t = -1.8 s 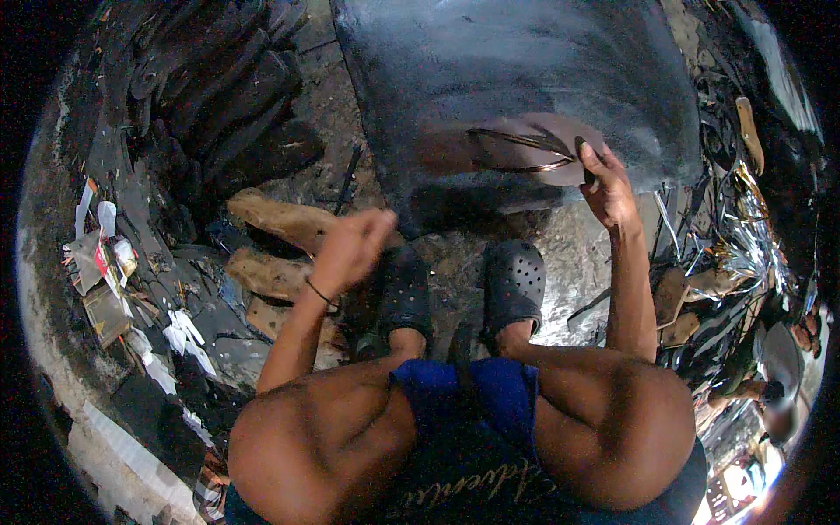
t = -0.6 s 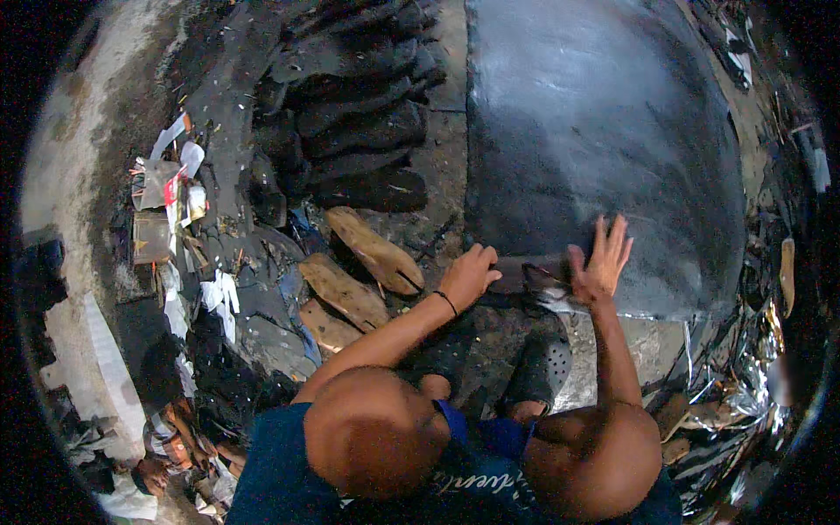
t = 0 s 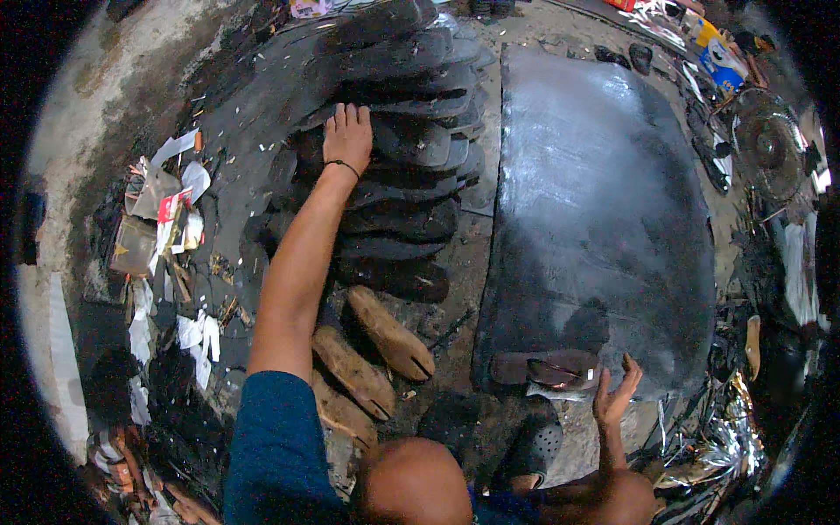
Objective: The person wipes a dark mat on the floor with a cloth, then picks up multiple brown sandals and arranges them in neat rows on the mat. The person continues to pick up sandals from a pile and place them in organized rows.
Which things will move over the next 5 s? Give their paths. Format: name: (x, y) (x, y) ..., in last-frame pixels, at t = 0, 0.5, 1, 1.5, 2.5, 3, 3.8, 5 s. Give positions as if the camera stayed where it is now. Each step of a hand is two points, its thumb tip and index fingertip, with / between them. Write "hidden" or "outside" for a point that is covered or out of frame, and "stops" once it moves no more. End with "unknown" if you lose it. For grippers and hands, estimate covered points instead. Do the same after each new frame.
brown flip-flop sandal: (398, 140) (390, 162) (512, 288) (547, 326) stops
brown flip-flop sandal: hidden hidden hidden hidden hidden (392, 65) (566, 248) (556, 290)
left hand: (356, 135)/(360, 109) (354, 196)/(345, 154) (522, 316)/(526, 306) (507, 320)/(499, 312) (421, 212)/(424, 193) (353, 93)/(354, 55) (512, 246)/(514, 232) (391, 42)/(377, 15)
right hand: (609, 370)/(627, 354) (569, 337)/(585, 312) (595, 301)/(593, 282) (586, 325)/(591, 313) (596, 306)/(619, 291) (601, 352)/(622, 332) (620, 257)/(609, 252) (620, 345)/(632, 335)

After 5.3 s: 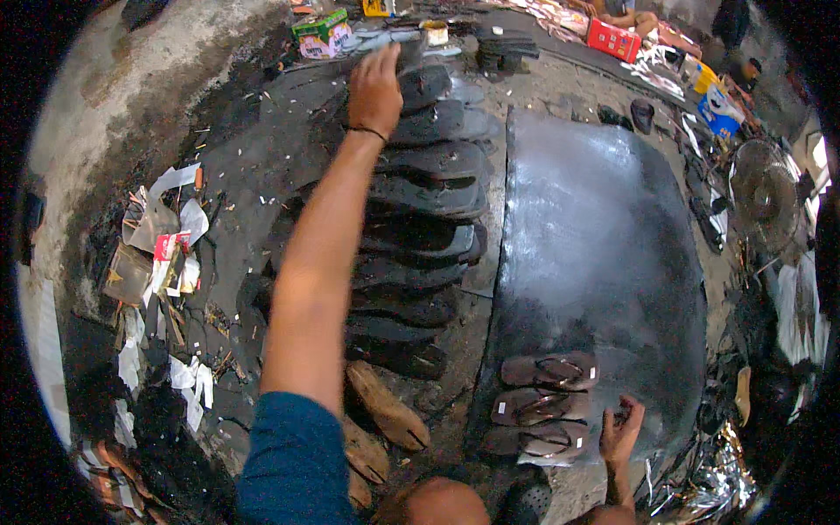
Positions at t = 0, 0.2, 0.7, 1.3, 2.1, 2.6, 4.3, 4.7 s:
brown flip-flop sandal: (404, 92) (505, 143) (552, 330) (547, 337) (553, 334) stops
brown flip-flop sandal: hidden hidden hidden hidden (314, 134) (533, 307) (563, 302) (560, 297)
left hand: (396, 73)/(398, 50) (496, 134)/(489, 103) (512, 330)/(497, 318) (521, 335)/(507, 315) (336, 143)/(303, 116) (529, 282)/(549, 246) (519, 297)/(506, 275) (497, 459)/(512, 444)
right hand: (610, 411)/(625, 396) (615, 346)/(648, 302) (592, 324)/(595, 315) (589, 334)/(615, 325) (634, 408)/(650, 386) (658, 235)/(648, 225) (593, 309)/(611, 305) (577, 442)/(586, 437)

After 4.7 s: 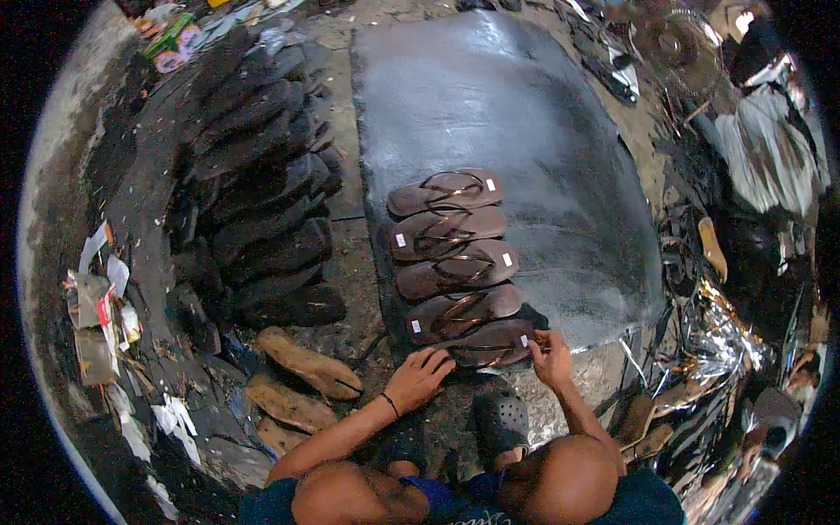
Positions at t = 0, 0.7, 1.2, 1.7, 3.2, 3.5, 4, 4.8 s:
brown flip-flop sandal: (486, 345) (433, 354) stops
brown flip-flop sandal: hidden hidden (153, 198) (162, 302) (557, 328) (550, 330) (544, 339) (544, 339)
brown flip-flop sandal: hidden hidden hidden hidden hidden hidden (196, 206) (411, 330)
left hand: (443, 382)/(451, 362) (274, 214)/(263, 194) (169, 198)/(163, 181) (194, 279)/(193, 240) (514, 331)/(509, 313) (508, 316)/(504, 307) (199, 240)/(186, 225) (317, 373)/(300, 333)
right hand: (528, 340)/(537, 332) (567, 335)/(570, 340) (646, 314)/(647, 322) (354, 296)/(321, 215) (602, 296)/(633, 274) (600, 297)/(614, 287) (600, 320)/(612, 306) (409, 359)/(370, 334)

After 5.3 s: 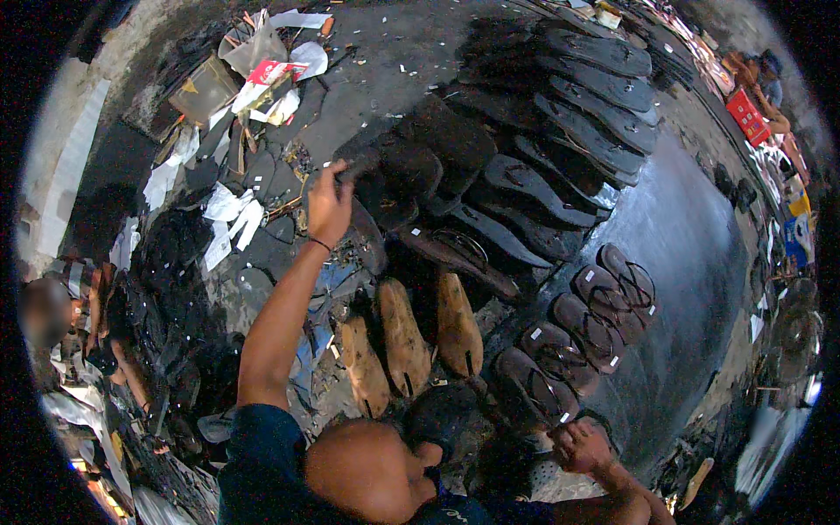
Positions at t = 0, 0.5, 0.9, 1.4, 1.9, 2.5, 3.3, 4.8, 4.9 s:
brown flip-flop sandal: (530, 395) (495, 410) (495, 410) (495, 410) (555, 391) (661, 388) (623, 385) hidden hidden
brown flip-flop sandal: (352, 173) (704, 350) (646, 412) (615, 415) stops
brown flip-flop sandal: hidden hidden hidden hidden hidden hidden hidden (573, 280) (577, 313)
left hand: (348, 179)/(336, 163) (706, 348)/(717, 304) (626, 390)/(621, 374) (593, 390)/(596, 372) (587, 403)/(586, 386) (643, 361)/(645, 343) (616, 363)/(624, 351) (511, 316)/(541, 285) (524, 284)/(534, 226)
right hand: (559, 453)/(556, 436) (705, 391)/(721, 340) (661, 436)/(658, 427) (625, 433)/(637, 436) (610, 446)/(630, 436) (687, 424)/(684, 412) (677, 384)/(701, 388) (587, 321)/(595, 289) (596, 361)/(603, 330)

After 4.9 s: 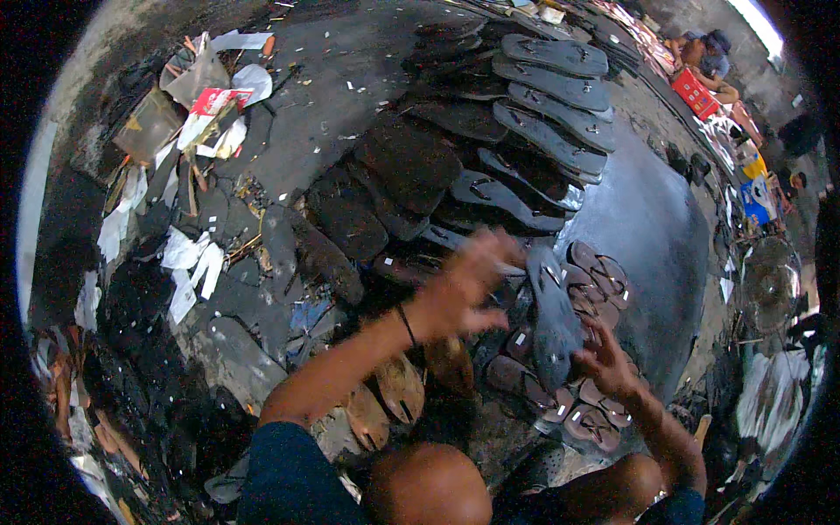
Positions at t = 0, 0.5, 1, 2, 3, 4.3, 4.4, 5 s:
brown flip-flop sandal: (551, 315) (538, 372) (538, 372) hidden (663, 317) (619, 330) (626, 328) hidden
brown flip-flop sandal: hidden (377, 129) (726, 277) (635, 346) stops
left hand: (498, 300)/(501, 244) (388, 128)/(367, 121) (682, 265)/(706, 228) (612, 331)/(613, 321) (652, 294)/(649, 274) (643, 255)/(633, 246) (636, 180)/(628, 164) (501, 30)/(519, 13)
right hand: (577, 356)/(579, 326) (596, 405)/(609, 375) (727, 310)/(747, 271) (640, 362)/(652, 367) (678, 339)/(668, 333) (637, 338)/(649, 326) (649, 327)/(658, 317) (624, 121)/(626, 107)

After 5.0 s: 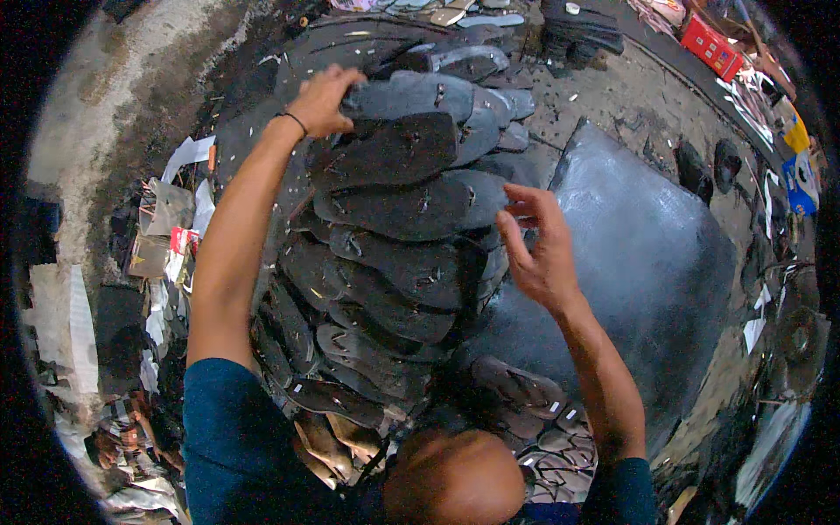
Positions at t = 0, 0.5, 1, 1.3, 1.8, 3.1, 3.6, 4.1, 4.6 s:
brown flip-flop sandal: (413, 206) (639, 282) (644, 350) (644, 350) (644, 350) (644, 350) (584, 307) (546, 313) (537, 318)
brown flip-flop sandal: (387, 151) (387, 151) (387, 151) (383, 152) (561, 270) (529, 343) stops
left hand: (338, 119)/(357, 75) (454, 219)/(478, 127) (408, 232)/(415, 146) (460, 210)/(465, 149) (580, 355)/(634, 310) (491, 331)/(501, 313) (525, 292)/(518, 270) (517, 299)/(504, 278) (491, 209)/(476, 171)
right hand: (507, 219)/(514, 188) (679, 303)/(675, 298) (613, 309)/(623, 299) (453, 281)/(470, 257) (655, 355)/(656, 302) (601, 370)/(620, 350) (631, 345)/(631, 329) (584, 331)/(601, 335) (578, 309)/(596, 301)

